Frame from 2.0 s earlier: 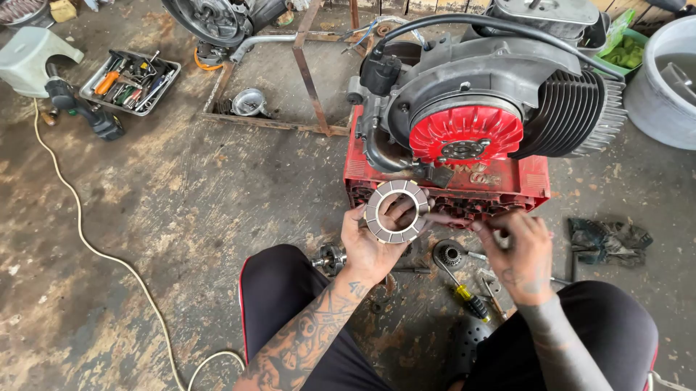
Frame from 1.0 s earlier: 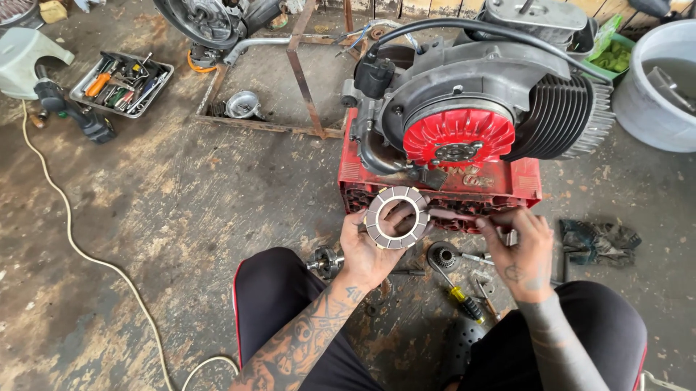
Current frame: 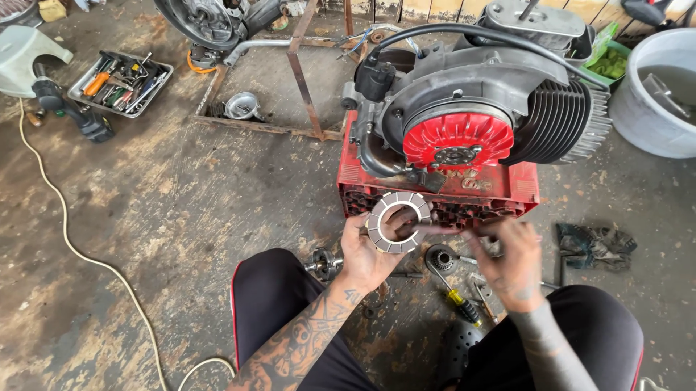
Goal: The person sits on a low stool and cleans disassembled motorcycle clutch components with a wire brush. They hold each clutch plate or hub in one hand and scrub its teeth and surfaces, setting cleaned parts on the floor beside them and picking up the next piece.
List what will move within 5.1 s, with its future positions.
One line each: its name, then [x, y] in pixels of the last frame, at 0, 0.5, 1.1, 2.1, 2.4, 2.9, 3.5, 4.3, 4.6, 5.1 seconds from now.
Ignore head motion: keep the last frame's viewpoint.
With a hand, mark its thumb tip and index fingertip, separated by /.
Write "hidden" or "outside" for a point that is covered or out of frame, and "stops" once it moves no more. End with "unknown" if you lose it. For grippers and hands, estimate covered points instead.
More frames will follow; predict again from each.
ring-shaped clutch friction plate: [399, 223] [401, 221] [405, 228] [411, 232] [415, 232] [415, 233] [415, 236] [421, 243] stops
red-handled wire brush: [468, 230] [480, 222] [480, 225] [467, 229] [475, 227] [470, 227] [473, 225] [468, 232] [463, 233] [480, 222]
left hand: [364, 211]/[403, 197] [367, 211]/[405, 196] [370, 214]/[415, 203] [378, 215]/[420, 210] [383, 217]/[424, 209] [384, 217]/[426, 208] [384, 223]/[423, 215] [393, 227]/[429, 220] stops
right hand: [462, 235]/[478, 234] [480, 226]/[496, 226] [479, 227]/[496, 227] [469, 232]/[485, 232] [475, 229]/[493, 230] [470, 228]/[487, 230] [473, 227]/[490, 231] [470, 233]/[484, 233] [465, 234]/[480, 236] [480, 225]/[497, 227]

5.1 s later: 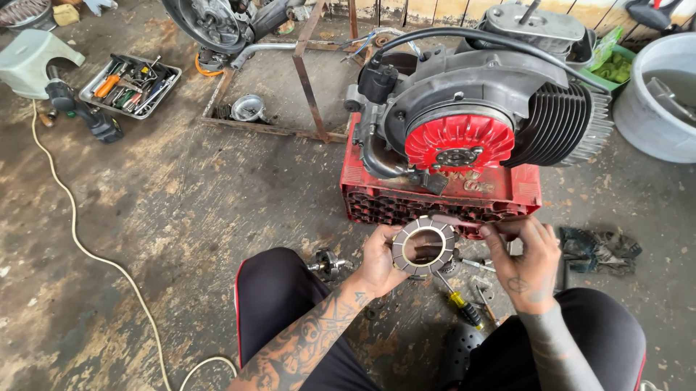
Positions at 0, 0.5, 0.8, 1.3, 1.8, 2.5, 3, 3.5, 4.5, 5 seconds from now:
red-handled wire brush: [483, 226] [472, 233] [474, 232] [457, 240] [478, 230] [457, 241] [479, 229] [479, 230] [464, 240] [479, 229]
left hand: [396, 230]/[430, 224] [400, 231]/[428, 227] [400, 229]/[431, 223] [400, 230]/[430, 233] [400, 232]/[429, 231] [399, 231]/[434, 239] [402, 232]/[428, 230] [403, 235]/[434, 231] [399, 232]/[433, 230] [398, 227]/[431, 226]
right hand: [483, 229]/[499, 232] [473, 237]/[489, 235] [474, 236]/[490, 237] [457, 242]/[470, 242] [478, 235]/[493, 235] [459, 245]/[474, 247] [479, 234]/[494, 233] [478, 230]/[494, 233] [465, 241]/[478, 241] [479, 230]/[494, 234]

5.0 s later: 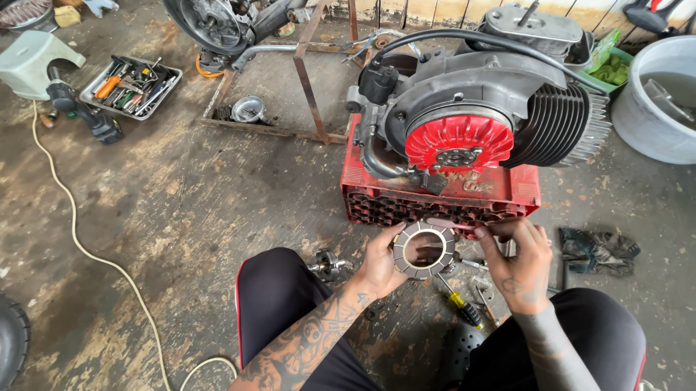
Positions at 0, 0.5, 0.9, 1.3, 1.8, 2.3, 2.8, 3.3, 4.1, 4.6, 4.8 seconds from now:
red-handled wire brush: [477, 229] [452, 245] [467, 234] [469, 233] [461, 240] [458, 239] [472, 231] [447, 246] [476, 229] [452, 245] [452, 242]
right hand: [478, 230]/[492, 233] [453, 246]/[466, 246] [466, 239]/[481, 236] [470, 238]/[483, 237] [461, 247]/[476, 243] [460, 241]/[470, 242] [471, 234]/[487, 234] [444, 250]/[459, 248] [475, 233]/[488, 233] [451, 247]/[466, 246] [453, 244]/[464, 244]

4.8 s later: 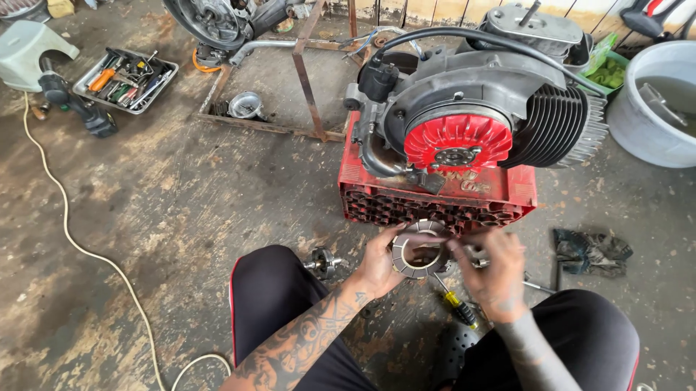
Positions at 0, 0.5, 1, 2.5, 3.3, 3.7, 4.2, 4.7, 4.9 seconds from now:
red-handled wire brush: [451, 241] [461, 234] [442, 248] [466, 232] [443, 248] [464, 235] [448, 246] [462, 235] [439, 251]
right hand: [452, 243]/[463, 244] [462, 238]/[476, 236] [442, 250]/[455, 248] [466, 236]/[482, 234] [443, 248]/[455, 248] [463, 237]/[478, 237] [447, 251]/[459, 251] [463, 238]/[477, 238] [439, 255]/[451, 253]

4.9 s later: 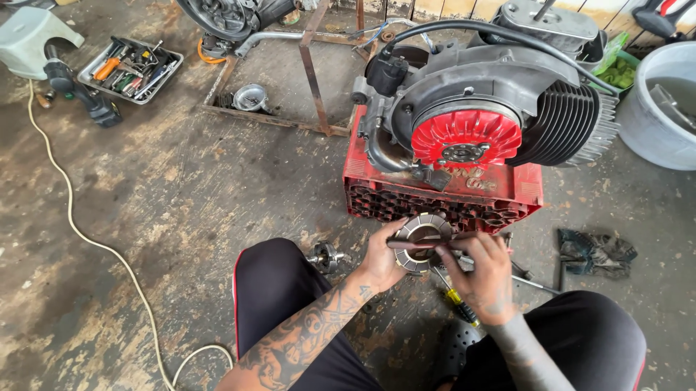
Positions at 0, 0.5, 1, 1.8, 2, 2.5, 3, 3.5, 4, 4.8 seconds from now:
ring-shaped clutch friction plate: [424, 242] [424, 243] [424, 243] [422, 238] [424, 236] [423, 238] [422, 237] [421, 234] [405, 220] [376, 208]
red-handled wire brush: [440, 245] [468, 228] [459, 233] [461, 233] [476, 226] [477, 225] [441, 245] [459, 231] [445, 242] [409, 266]
left hand: [401, 221]/[424, 222] [407, 214]/[433, 215] [405, 218]/[435, 224] [396, 215]/[426, 216] [394, 215]/[426, 211] [400, 217]/[421, 211] [404, 214]/[425, 211] [396, 213]/[424, 211] [372, 193]/[409, 187] [348, 205]/[373, 175]
right hand: [440, 249]/[452, 248] [467, 232]/[481, 231] [459, 237]/[472, 236] [459, 235]/[474, 237] [473, 227]/[492, 232] [475, 224]/[494, 229] [436, 246]/[453, 245] [459, 234]/[475, 235] [443, 244]/[459, 246] [410, 276]/[417, 270]

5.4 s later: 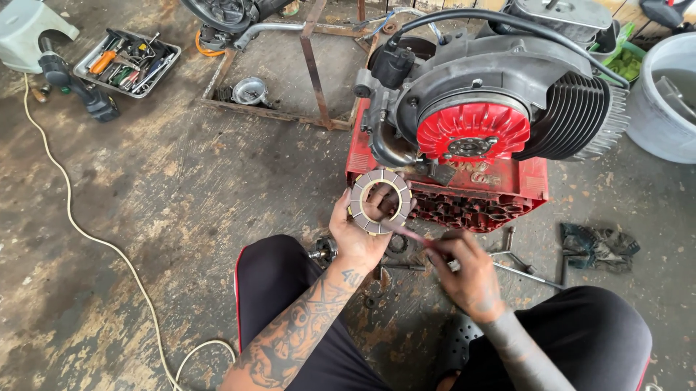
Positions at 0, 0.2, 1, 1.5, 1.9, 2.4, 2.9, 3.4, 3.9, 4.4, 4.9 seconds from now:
ring-shaped clutch friction plate: [381, 202] [382, 202] [397, 212] [404, 216] [411, 222] [414, 222] [414, 225] stops
red-handled wire brush: [427, 242] [460, 220] [458, 231] [479, 223] [485, 221] [481, 219] [469, 224] [455, 227] [473, 216] [452, 230] [447, 230]
left hand: [345, 185]/[374, 168] [345, 186]/[375, 172] [362, 188]/[398, 186] [371, 192]/[405, 189] [383, 196]/[418, 189] [386, 198]/[419, 194] [389, 197]/[427, 194] [396, 206]/[428, 212] [404, 207]/[421, 200] [399, 201]/[434, 213] [395, 204]/[416, 206]
right hand: [424, 252]/[432, 246] [455, 232]/[464, 229] [456, 239]/[463, 234] [476, 231]/[489, 227] [483, 227]/[494, 224] [481, 226]/[492, 222] [468, 230]/[479, 228] [454, 234]/[462, 231] [472, 225]/[482, 220] [449, 238]/[458, 237] [447, 238]/[456, 233]

